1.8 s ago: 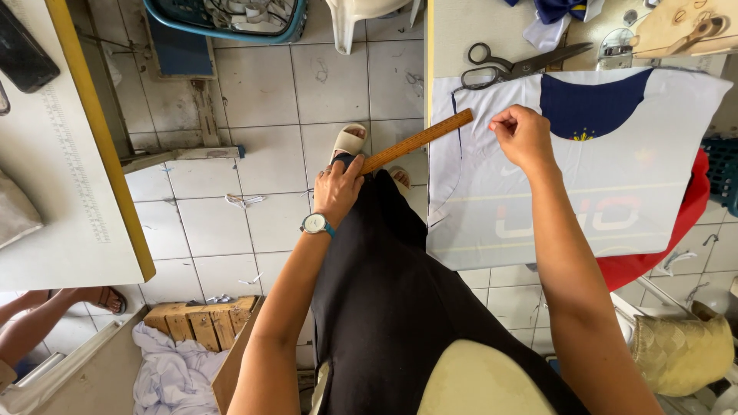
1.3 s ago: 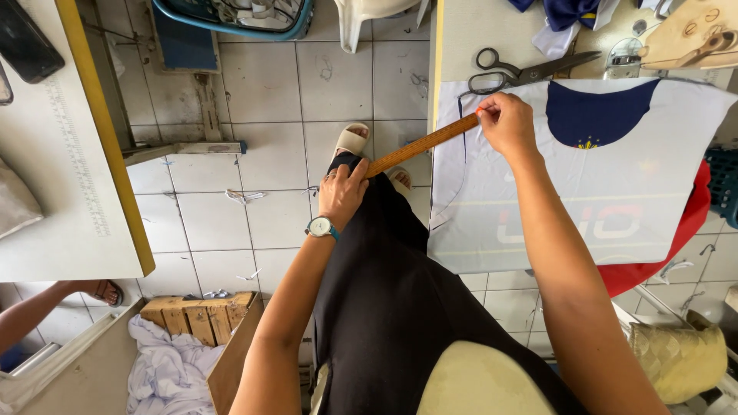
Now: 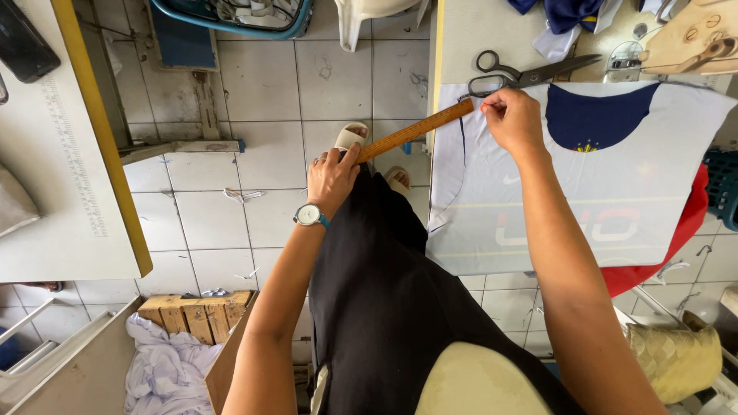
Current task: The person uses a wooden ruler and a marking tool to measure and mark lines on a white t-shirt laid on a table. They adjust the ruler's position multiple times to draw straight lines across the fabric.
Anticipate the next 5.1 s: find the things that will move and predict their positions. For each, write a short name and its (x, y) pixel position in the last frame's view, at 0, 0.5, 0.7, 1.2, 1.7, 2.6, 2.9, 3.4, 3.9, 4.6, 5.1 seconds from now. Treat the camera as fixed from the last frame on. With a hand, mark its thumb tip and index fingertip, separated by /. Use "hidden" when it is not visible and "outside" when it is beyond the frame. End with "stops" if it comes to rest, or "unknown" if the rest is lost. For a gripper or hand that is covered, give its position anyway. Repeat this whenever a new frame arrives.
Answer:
small orange marking tool: (484, 107) (475, 99) (474, 99) (503, 128) (477, 104) (472, 99) (490, 107) (476, 110) (494, 138) (481, 134) (481, 166)
right hand: (489, 109)/(485, 104) (478, 97)/(477, 93) (475, 98)/(476, 95) (508, 128)/(504, 125) (481, 104)/(480, 99) (475, 98)/(476, 95) (494, 110)/(491, 110) (479, 110)/(479, 108) (499, 139)/(497, 139) (486, 135)/(484, 135) (483, 167)/(483, 167)

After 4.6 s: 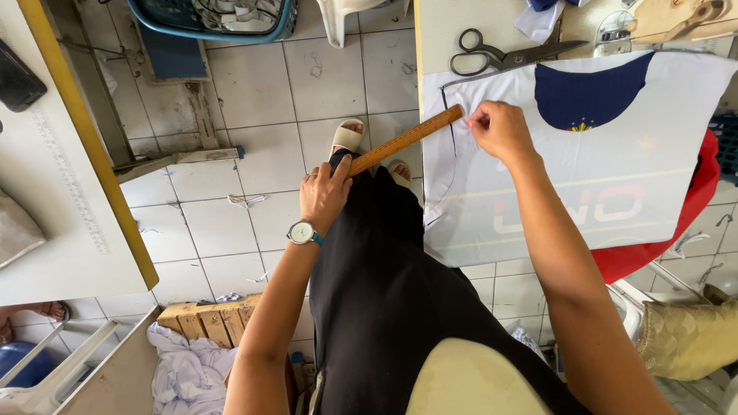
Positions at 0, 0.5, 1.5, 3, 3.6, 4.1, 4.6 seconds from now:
wooden ruler: (399, 143) (398, 142) (409, 170) (570, 235) (386, 168) (375, 159) (362, 152)
small orange marking tool: (469, 122) (473, 155) (469, 183) hidden hidden hidden hidden
white t-shirt with navy neck patch: (572, 160) (572, 160) (572, 160) (572, 160) (572, 172) (572, 163) (556, 169)
left hand: (350, 178)/(349, 157) (349, 178)/(349, 156) (358, 200)/(360, 180) (518, 288)/(505, 267) (417, 211)/(409, 218) (405, 206)/(400, 210) (387, 206)/(379, 211)
right hand: (475, 124)/(473, 123) (475, 156)/(475, 155) (473, 183)/(473, 182) (565, 301)/(561, 297) (587, 263)/(590, 240) (594, 252)/(602, 226) (613, 247)/(613, 225)

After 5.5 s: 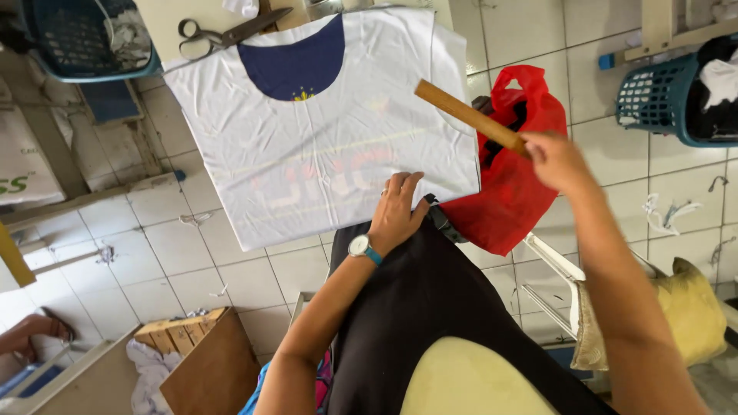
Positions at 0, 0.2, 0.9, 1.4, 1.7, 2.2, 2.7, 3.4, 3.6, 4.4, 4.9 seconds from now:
wooden ruler: (482, 123) (479, 114) (485, 87) (441, 150) (402, 173) (409, 168) (416, 170) (441, 179) stops
small orange marking tool: hidden hidden hidden hidden hidden (478, 192) (482, 165) (486, 142) (480, 139) (475, 140) (466, 148)
left hand: (424, 198)/(423, 173) (426, 192)/(427, 174) (418, 171)/(431, 180) (382, 198)/(381, 192) (356, 206)/(353, 203) (369, 202)/(364, 201) (381, 211)/(373, 209) (412, 229)/(410, 225) stops
right hand: (529, 145)/(524, 136) (531, 137)/(524, 133) (447, 145)/(454, 145) (415, 168)/(418, 171) (422, 193)/(421, 186) (486, 184)/(484, 170) (483, 164)/(486, 153) (490, 139)/(487, 130) (482, 140)/(479, 130) (480, 142)/(475, 136) (470, 151)/(467, 148)

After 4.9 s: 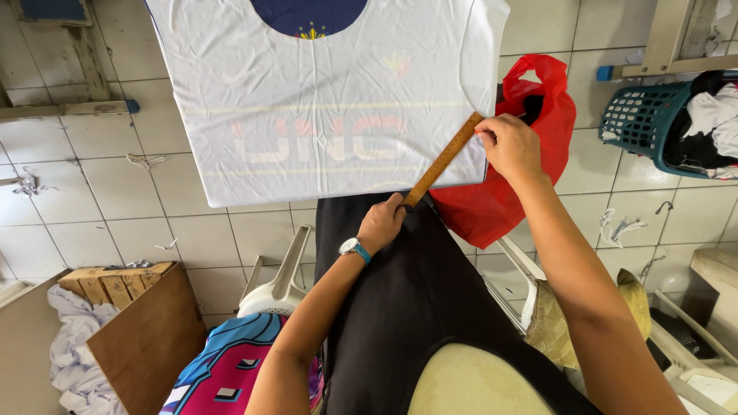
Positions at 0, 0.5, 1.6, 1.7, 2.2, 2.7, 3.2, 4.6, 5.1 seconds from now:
wooden ruler: (441, 164) (440, 164) (421, 148) (420, 150) (421, 150) (421, 149) (423, 145) (404, 120) (403, 122)
small orange marking tool: (479, 131) hidden (487, 122) (477, 119) (466, 121) (464, 123) (518, 124) (458, 105) (457, 107)
left hand: (403, 209)/(402, 205) (402, 210)/(401, 207) (376, 190)/(373, 190) (376, 191)/(371, 191) (377, 190)/(371, 193) (377, 190)/(373, 194) (373, 186)/(373, 187) (356, 147)/(345, 148) (355, 148)/(345, 149)
right hand: (482, 135)/(480, 131) (491, 138)/(490, 138) (490, 124)/(488, 118) (477, 121)/(476, 112) (469, 124)/(467, 119) (469, 123)/(470, 126) (524, 123)/(519, 124) (462, 109)/(459, 103) (460, 110)/(459, 108)

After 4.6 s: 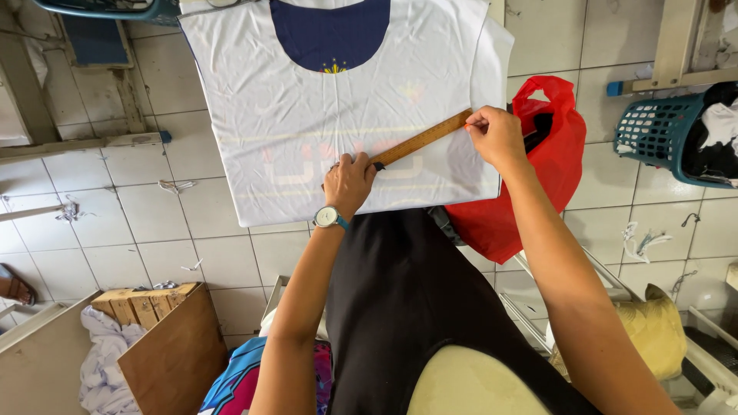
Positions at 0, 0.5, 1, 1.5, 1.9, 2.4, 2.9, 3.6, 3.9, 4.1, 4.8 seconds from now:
wooden ruler: (417, 142) (417, 144) (416, 141) (404, 114) (405, 110) (407, 106) (407, 106) (407, 105) (409, 107) (408, 103) (408, 72)
small orange marking tool: (468, 126) (467, 128) (501, 162) (489, 208) (474, 195) (468, 125) (458, 105) (457, 111) (486, 124) (508, 133) (485, 147)
left hand: (373, 168)/(362, 169) (372, 168)/(363, 170) (372, 167)/(361, 169) (354, 130)/(341, 133) (353, 121)/(341, 123) (352, 112)/(341, 113) (352, 110)/(342, 112) (353, 111)/(343, 113) (354, 112)/(343, 113) (354, 110)/(342, 111) (351, 71)/(338, 68)
right hand: (472, 129)/(469, 124) (470, 130)/(469, 128) (504, 163)/(508, 168) (487, 212)/(488, 206) (473, 200)/(474, 193) (472, 128)/(470, 120) (459, 110)/(459, 104) (460, 114)/(460, 111) (478, 117)/(474, 119) (509, 135)/(508, 132) (486, 152)/(485, 145)

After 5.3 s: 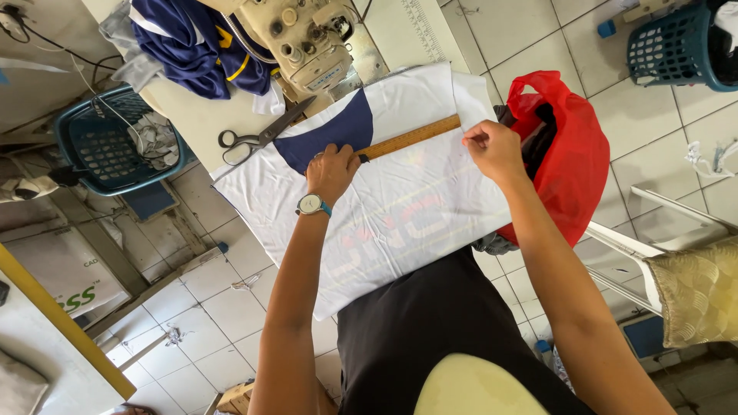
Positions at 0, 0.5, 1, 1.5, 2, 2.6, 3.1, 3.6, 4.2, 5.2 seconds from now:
wooden ruler: (405, 139) (403, 141) (404, 139) (400, 134) (395, 120) (379, 183) (379, 184) (378, 178) (377, 181) (372, 167)
small orange marking tool: (466, 141) (455, 130) (453, 131) (486, 154) (463, 152) hidden hidden hidden hidden hidden
white t-shirt with navy neck patch: (371, 187) (371, 187) (371, 187) (371, 187) (371, 187) (372, 220) (370, 222) (369, 215) (367, 222) (365, 214)
left hand: (360, 158)/(346, 161) (361, 158)/(346, 162) (361, 158)/(347, 161) (355, 154)/(341, 158) (350, 133)/(335, 138) (339, 210)/(329, 214) (340, 210)/(331, 212) (337, 206)/(327, 209) (337, 207)/(327, 212) (330, 193)/(319, 198)
right hand: (467, 142)/(465, 135) (454, 133)/(453, 128) (455, 131)/(454, 130) (492, 153)/(489, 151) (467, 152)/(461, 147) (446, 184)/(443, 183) (406, 148)/(407, 141) (440, 126)/(439, 115) (414, 139)/(414, 133) (453, 184)/(458, 172)

